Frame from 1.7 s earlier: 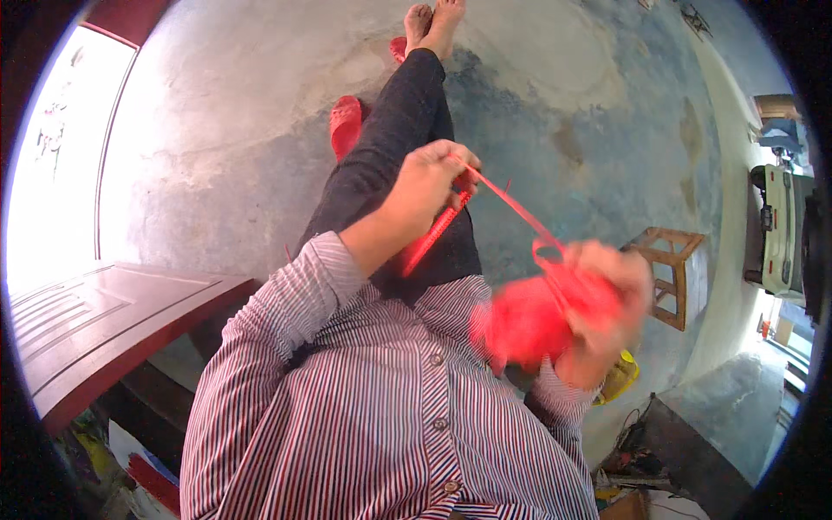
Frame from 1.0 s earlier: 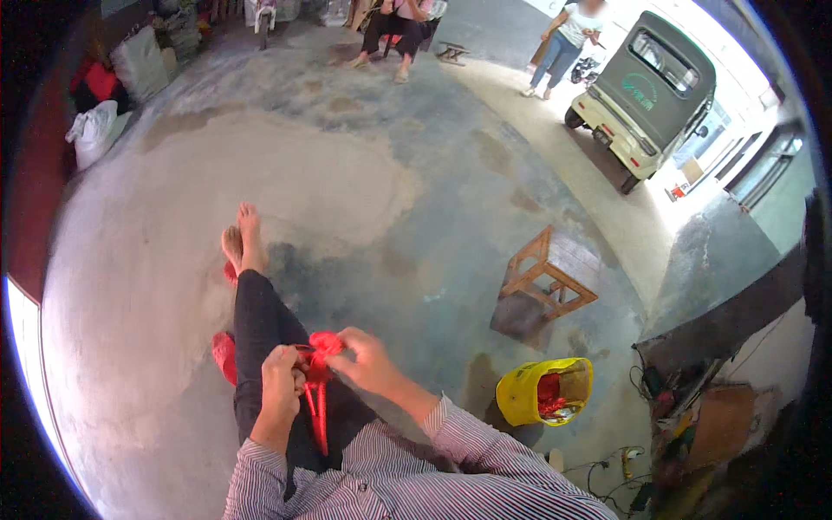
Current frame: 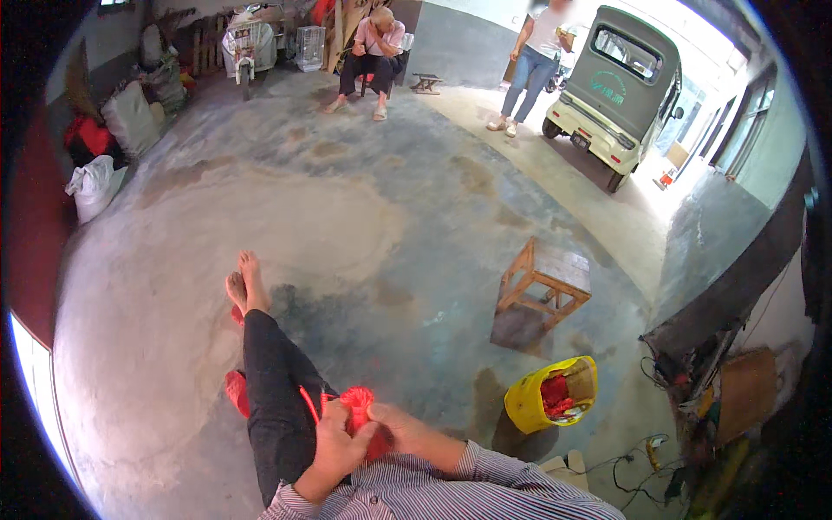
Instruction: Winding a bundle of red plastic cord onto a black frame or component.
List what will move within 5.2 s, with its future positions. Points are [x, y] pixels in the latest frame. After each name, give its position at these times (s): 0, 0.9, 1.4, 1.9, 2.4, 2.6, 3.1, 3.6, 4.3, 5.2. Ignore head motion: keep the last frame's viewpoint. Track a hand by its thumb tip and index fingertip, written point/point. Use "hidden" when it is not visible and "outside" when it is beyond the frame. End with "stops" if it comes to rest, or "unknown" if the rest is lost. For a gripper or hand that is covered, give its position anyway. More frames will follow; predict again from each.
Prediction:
bundle of red plastic cord: [364, 419] [295, 395] [307, 398] [327, 382] [432, 438] [375, 470] [363, 389] [320, 386] [409, 335] [425, 408]
black frame partly wrapped in red cord: [316, 409] [316, 409] [325, 430] [318, 419] [328, 418] [331, 419] [322, 421] [322, 423] [321, 422] [313, 402]
left hand: [367, 423]/[360, 406] [300, 403]/[305, 393] [310, 401]/[307, 393] [313, 391]/[298, 371] [326, 390]/[312, 382] [328, 386]/[314, 380] [301, 369]/[303, 375] [303, 375]/[309, 377] [298, 370]/[308, 379] [359, 416]/[347, 405]
right hand: [370, 402]/[351, 412] [352, 387]/[349, 386] [330, 411]/[325, 391] [347, 387]/[350, 377] [446, 414]/[422, 408] [380, 467]/[374, 442] [369, 394]/[359, 378] [336, 383]/[330, 364] [413, 310]/[392, 298] [429, 387]/[409, 394]

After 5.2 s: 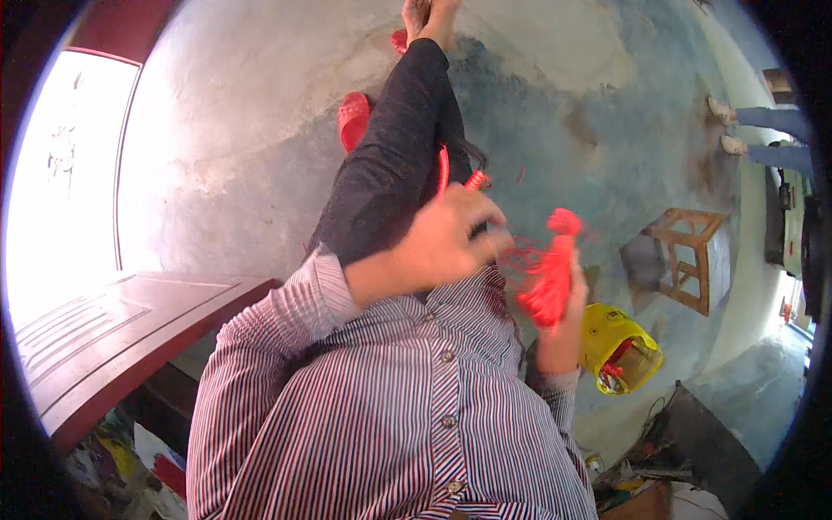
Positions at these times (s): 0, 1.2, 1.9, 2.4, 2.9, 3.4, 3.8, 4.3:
bundle of red plastic cord: [551, 270] [667, 292] [510, 266] [513, 288] [481, 288] [459, 281] [453, 271] [452, 270]
black frame partly wrapped in red cord: [458, 179] [457, 200] [458, 201] [455, 209] [463, 213] [443, 216] stops
left hand: [501, 236]/[496, 211] [479, 177]/[448, 151] [472, 190]/[449, 151] [469, 189]/[449, 158] [465, 202]/[444, 155] unknown
right hand: [574, 256]/[548, 242] [692, 285]/[689, 263] [505, 250]/[499, 246] [517, 269]/[514, 268] [478, 273]/[475, 266] [454, 254]/[447, 255] [439, 243]/[434, 246] [439, 240]/[432, 248]

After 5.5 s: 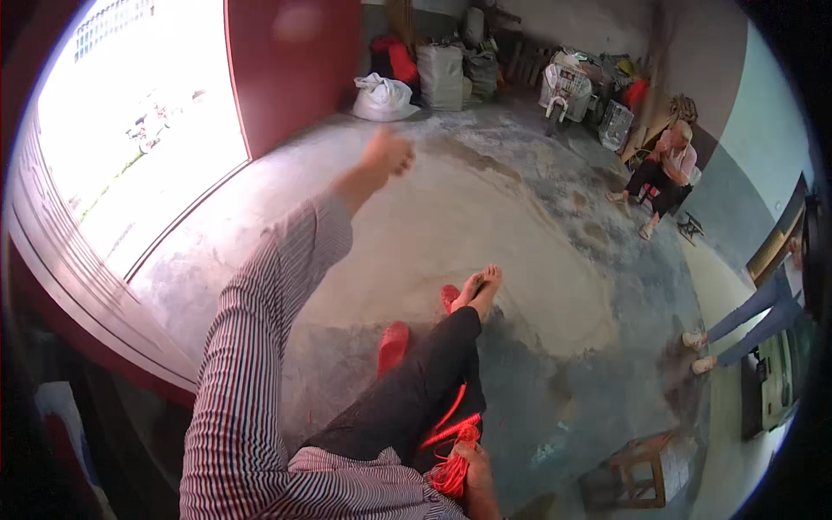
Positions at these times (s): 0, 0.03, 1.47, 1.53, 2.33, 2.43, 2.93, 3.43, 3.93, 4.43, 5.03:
bundle of red plastic cord: [454, 464] [454, 465] [496, 461] [501, 440] [581, 419] [600, 445] [507, 471] [463, 382] [469, 405] [471, 411] [526, 440]
left hand: [409, 141]/[399, 126] [415, 159]/[407, 147] [476, 393]/[472, 391] [474, 380]/[467, 382] [489, 393]/[485, 397] [482, 392]/[475, 403] [483, 413]/[475, 408] [469, 385]/[480, 375] [466, 411]/[474, 408] [467, 419]/[472, 410] [463, 440]/[465, 428]
right hand: [462, 444]/[457, 452] [462, 444]/[457, 451] [494, 468]/[498, 451] [495, 447]/[504, 432] [589, 427]/[587, 409] [613, 447]/[608, 431] [517, 475]/[509, 464] [505, 419]/[505, 410] [515, 422]/[512, 422] [486, 431]/[492, 424] [560, 446]/[555, 429]

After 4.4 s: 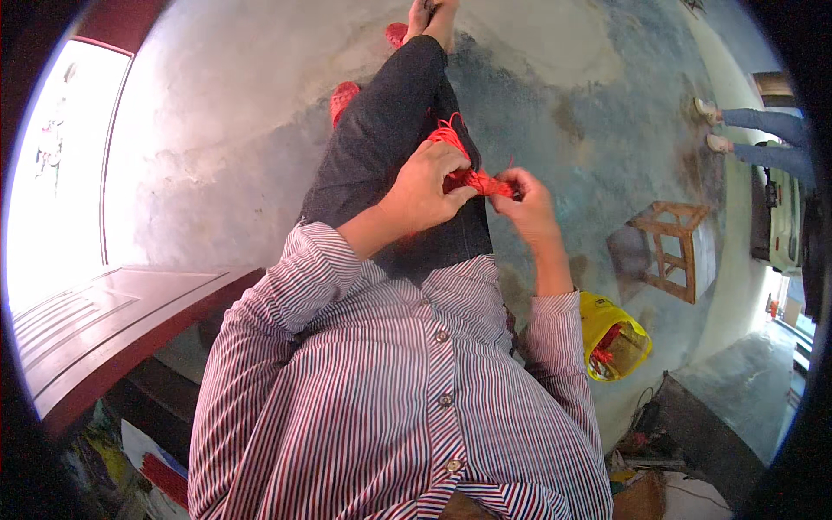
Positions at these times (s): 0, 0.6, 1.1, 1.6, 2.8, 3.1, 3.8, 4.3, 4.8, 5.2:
bundle of red plastic cord: [465, 172] [554, 214] [590, 243] [502, 248] [454, 181] [625, 210] [525, 244] [513, 262] [458, 142] [400, 139]
black frame partly wrapped in red cord: [450, 191] [445, 178] [452, 174] [453, 172] [438, 207] [446, 197] [453, 193] [445, 203] stops
left hand: [463, 186]/[465, 171] [466, 217]/[463, 199] [474, 213]/[469, 196] [476, 218]/[470, 194] [459, 143]/[454, 151] [469, 161]/[467, 175] [464, 154]/[465, 184] [522, 263]/[533, 219] [438, 99]/[449, 81] [405, 176]/[426, 156]
right hand: [493, 196]/[499, 184] [605, 229]/[592, 198] [611, 218]/[612, 204] [482, 238]/[486, 233] [475, 195]/[489, 168] [657, 208]/[651, 181] [516, 232]/[518, 219] [550, 238]/[511, 219] [512, 233]/[489, 214] [502, 191]/[494, 179]

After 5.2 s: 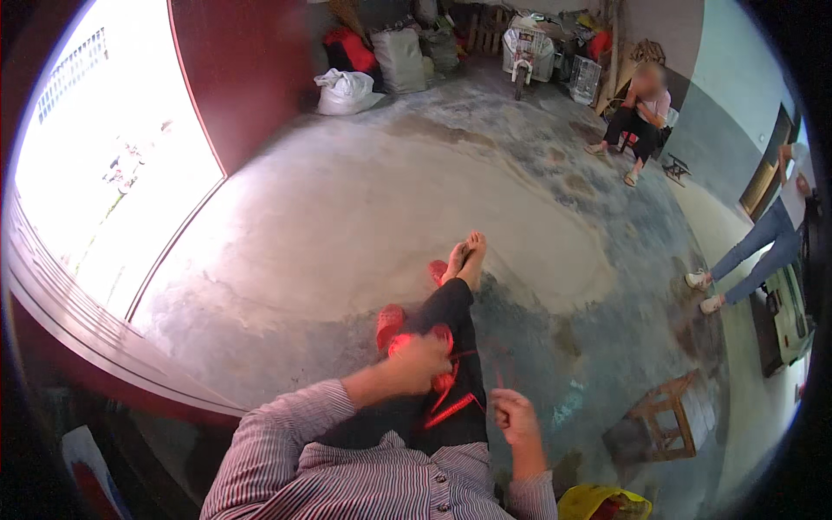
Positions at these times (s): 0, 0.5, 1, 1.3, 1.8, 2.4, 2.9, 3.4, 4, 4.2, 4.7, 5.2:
bundle of red plastic cord: [429, 354] [453, 384] [628, 447] [511, 422] [528, 429] [495, 412] [466, 399] [477, 394] [493, 401] [529, 395] [550, 441] [454, 362]
left hand: [428, 380]/[445, 368] [458, 394]/[464, 378] [468, 389]/[455, 358] [472, 392]/[459, 361] [469, 399]/[462, 364] [461, 366]/[456, 367] [463, 379]/[456, 382] [468, 360]/[472, 376] [473, 375]/[469, 381] [466, 373]/[464, 385] [467, 381]/[461, 383] [455, 350]/[464, 333]
right hand: [499, 397]/[494, 390] [476, 409]/[482, 389] [654, 441]/[648, 421] [519, 406]/[515, 402] [529, 412]/[533, 403] [496, 414]/[493, 402] [468, 402]/[473, 392] [467, 403]/[486, 380] [509, 393]/[504, 388] [528, 390]/[527, 385] [564, 429]/[561, 423] [519, 404]/[507, 388]

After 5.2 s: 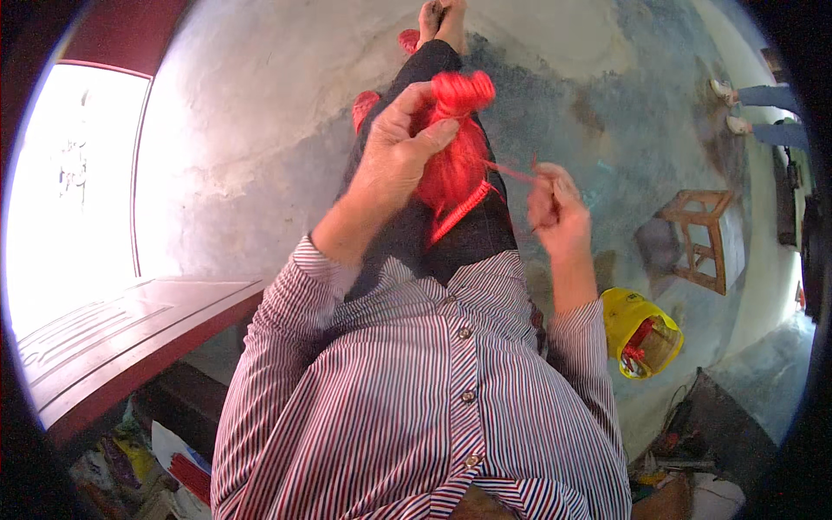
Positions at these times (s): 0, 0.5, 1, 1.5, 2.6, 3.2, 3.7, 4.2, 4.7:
bundle of red plastic cord: [454, 140] [481, 180] [579, 198] [664, 215] [537, 200] [524, 222] [522, 259] [511, 181] [528, 166]
black frame partly wrapped in red cord: [463, 208] [463, 208] [463, 208] [471, 183] [485, 134] [482, 140] [481, 142] [484, 123] [484, 123]
left hand: [452, 122]/[459, 94] [452, 145]/[450, 129] outside [460, 155]/[449, 123] [479, 189]/[476, 173] [491, 193]/[487, 178] [496, 190]/[489, 174] [481, 141]/[478, 145] [513, 133]/[506, 143]
right hand: [557, 194]/[537, 171] [518, 182]/[523, 160] [615, 190]/[611, 171] [694, 208]/[683, 194] [535, 178]/[525, 166] [509, 198]/[514, 193] [502, 258]/[507, 241] [509, 183]/[506, 163] [532, 178]/[543, 153]

